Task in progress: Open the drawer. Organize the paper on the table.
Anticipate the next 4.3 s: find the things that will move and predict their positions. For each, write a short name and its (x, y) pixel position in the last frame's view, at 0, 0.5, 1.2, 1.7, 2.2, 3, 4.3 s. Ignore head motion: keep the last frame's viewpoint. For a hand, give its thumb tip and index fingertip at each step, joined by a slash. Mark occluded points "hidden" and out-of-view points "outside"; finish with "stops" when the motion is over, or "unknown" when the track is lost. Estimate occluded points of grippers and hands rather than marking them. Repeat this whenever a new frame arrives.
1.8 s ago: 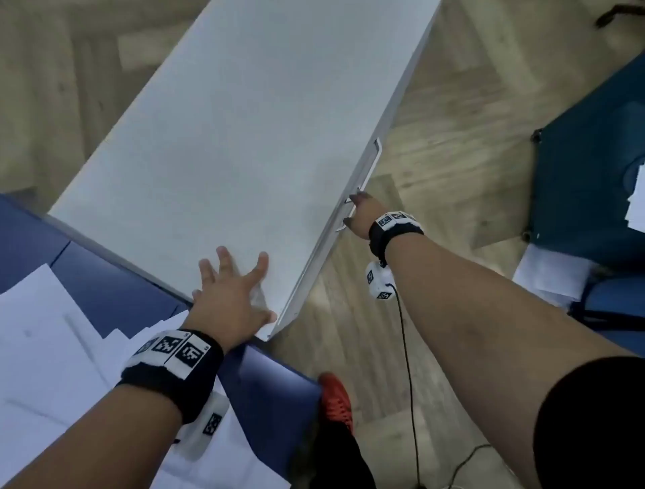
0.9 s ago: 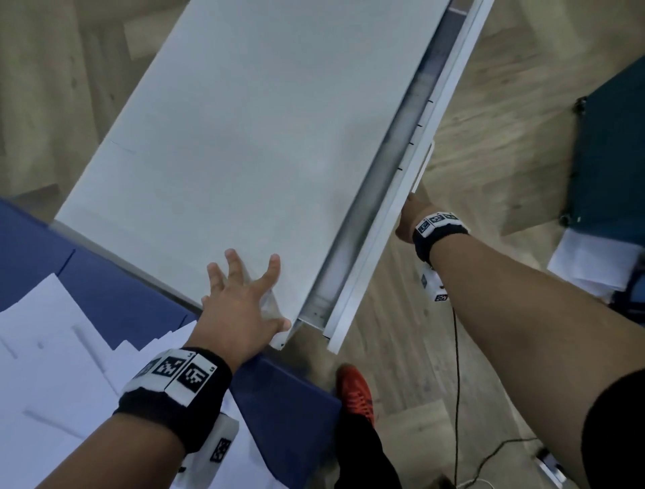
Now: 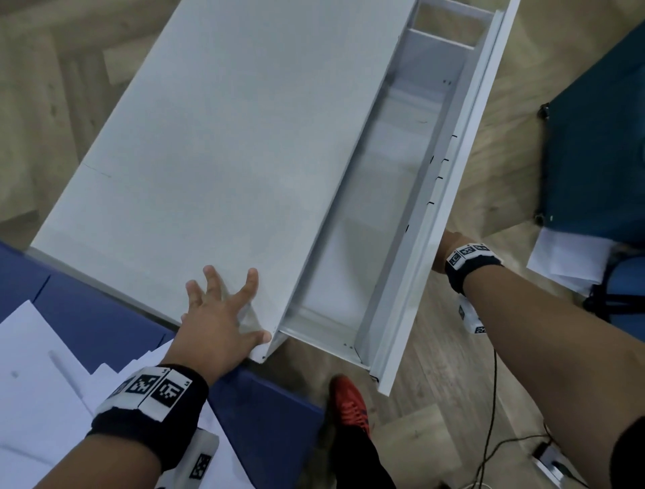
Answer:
white metal drawer: (395, 197) (399, 200) (415, 208) (361, 265) stops
stack of white paper: (50, 398) (50, 398) (50, 398) (50, 398) (50, 398) (171, 417) (138, 447)
left hand: (269, 331)/(254, 267) (271, 329)/(254, 266) (266, 349)/(244, 294) outside outside outside outside
right hand: (416, 254)/(419, 231) (425, 251)/(426, 253) (423, 274)/(455, 247) (215, 440)/(244, 367) outside/(222, 447) outside/(209, 418) outside

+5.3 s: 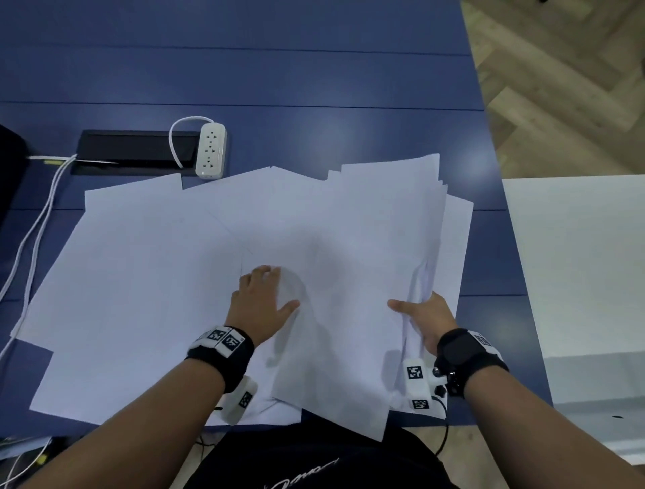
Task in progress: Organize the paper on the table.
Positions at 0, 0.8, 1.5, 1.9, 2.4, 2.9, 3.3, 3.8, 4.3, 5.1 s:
stack of white paper: (368, 292) (396, 278) (407, 290) (405, 292) (426, 265) (440, 257) (419, 265) (423, 238) (459, 228) (579, 253)
left hand: (296, 300)/(275, 270) (352, 231)/(352, 195) (356, 286)/(351, 245) (346, 275)/(350, 260) (363, 228)/(360, 213) (396, 195)/(386, 153) (393, 205)/(395, 182) (342, 209)/(282, 149) (342, 308)/(329, 249) (319, 304)/(308, 244)
right hand: (388, 302)/(399, 296) (435, 298)/(447, 301) (452, 295)/(451, 284) (449, 277)/(449, 263) (473, 275)/(469, 257) (487, 255)/(482, 240) (443, 261)/(457, 262) (482, 242)/(490, 240) (516, 235)/(522, 231) (630, 258)/(620, 245)

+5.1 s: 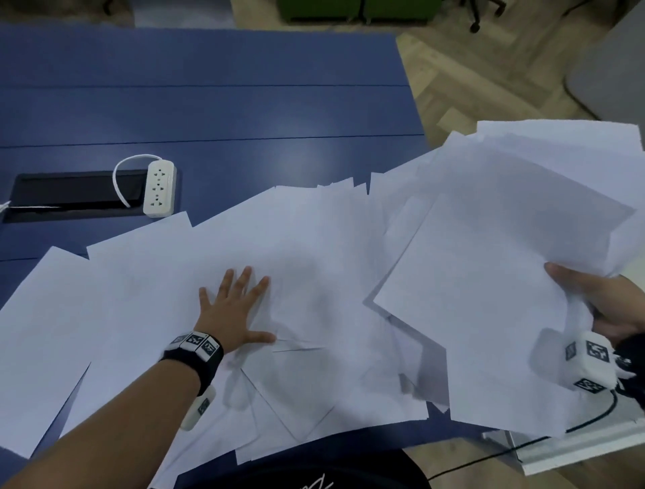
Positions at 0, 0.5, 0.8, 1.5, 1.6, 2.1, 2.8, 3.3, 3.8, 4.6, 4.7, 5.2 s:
stack of white paper: (509, 267) (536, 292) (539, 299) (318, 293) (313, 294) (320, 335) (309, 319) (311, 294) (294, 302) (287, 237) (272, 214) (276, 181)
left hand: (278, 336)/(264, 275) (374, 286)/(350, 239) (421, 241)/(412, 234) (210, 298)/(230, 285) (223, 299)/(242, 288) (267, 321)/(271, 312) (268, 322)/(266, 300) (243, 320)/(249, 303) (248, 305)/(249, 278) (227, 299)/(229, 286) (216, 292)/(216, 280) (200, 288)/(201, 293)
right hand: (551, 268)/(544, 256) (619, 305)/(595, 300) (614, 310)/(570, 305) (398, 284)/(375, 264) (377, 288)/(361, 269) (355, 307)/(366, 303) (342, 313)/(348, 297) (362, 307)/(361, 289) (339, 298)/(338, 283) (332, 293)/(337, 278) (337, 283)/(342, 268) (331, 277)/(363, 316)

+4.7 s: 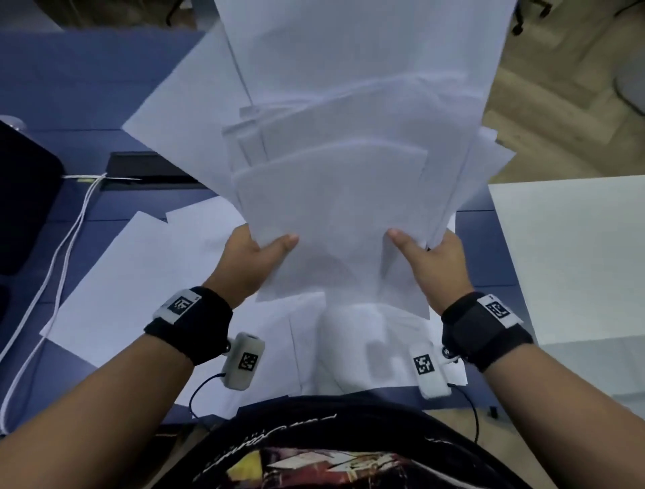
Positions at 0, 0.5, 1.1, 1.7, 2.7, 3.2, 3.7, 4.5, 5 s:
stack of white paper: (343, 171) (352, 139) (341, 170) (330, 202) (318, 225) (312, 211) (295, 213) (306, 216) (299, 192)
left hand: (290, 237)/(291, 227) (283, 227)/(283, 232) (287, 217)/(271, 204) (289, 228)/(276, 202) (277, 231)/(272, 216) (278, 235)/(273, 219) (259, 217)/(262, 201) (256, 219)/(266, 202) (251, 204)/(258, 189)
right hand: (395, 233)/(399, 223) (391, 227)/(419, 260) (378, 225)/(387, 209) (365, 241)/(372, 220) (358, 248)/(366, 229) (351, 236)/(362, 217) (393, 216)/(391, 215) (361, 191)/(368, 180) (346, 208)/(344, 188)

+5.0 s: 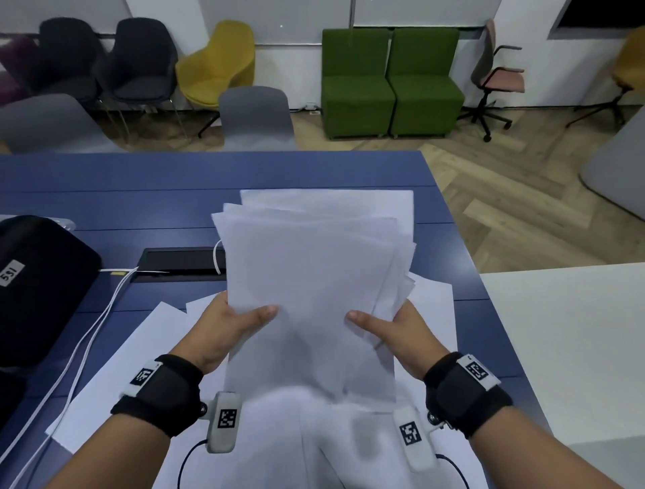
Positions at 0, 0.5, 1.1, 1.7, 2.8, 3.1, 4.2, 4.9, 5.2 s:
stack of white paper: (314, 297) (300, 311) (298, 311) (320, 321) (295, 385) (348, 405) (346, 409) (351, 416) (352, 414)
small bunch of white sheets: (131, 358) (131, 358) (131, 358) (131, 358) (131, 358) (130, 392) (173, 405) (203, 402) (195, 402)
left hand: (274, 308)/(279, 294) (268, 288)/(240, 273) (237, 242)/(243, 253) (283, 327)/(281, 309) (151, 380)/(140, 366) (143, 393)/(106, 374) (168, 405)/(179, 408) (193, 417)/(196, 403) (185, 405)/(190, 395)
right hand: (354, 312)/(352, 294) (339, 331)/(340, 325) (334, 343)/(332, 325) (347, 332)/(357, 345) (319, 384)/(323, 368) (359, 410)/(376, 396) (368, 417)/(370, 403) (373, 420)/(376, 408) (375, 422)/(377, 409)

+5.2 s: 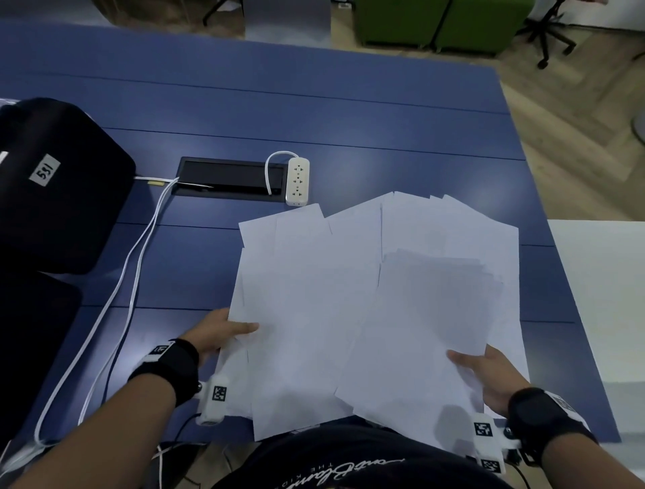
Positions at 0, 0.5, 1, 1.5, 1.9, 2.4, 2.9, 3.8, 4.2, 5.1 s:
stack of white paper: (421, 345) (425, 343) (425, 340) (413, 343) (413, 345) (412, 344) (423, 331) (448, 276) (452, 235) (439, 225)
small bunch of white sheets: (294, 328) (301, 322) (302, 313) (309, 314) (317, 309) (314, 310) (297, 291) (414, 267) (443, 237) (429, 224)
left hand: (259, 326)/(260, 316) (270, 311)/(252, 324) (279, 309)/(267, 305) (294, 291)/(280, 294) (301, 291)/(294, 288) (289, 298)/(258, 275) (264, 276)/(262, 267) (360, 245)/(358, 225) (382, 212)/(375, 187) (392, 239)/(383, 239)
right hand: (449, 355)/(447, 343) (451, 352)/(450, 341) (452, 351)/(451, 340) (446, 355)/(448, 343) (446, 356)/(447, 345) (446, 357)/(447, 346) (457, 351)/(456, 340) (538, 260)/(484, 254) (512, 262)/(505, 219) (469, 261)/(482, 247)

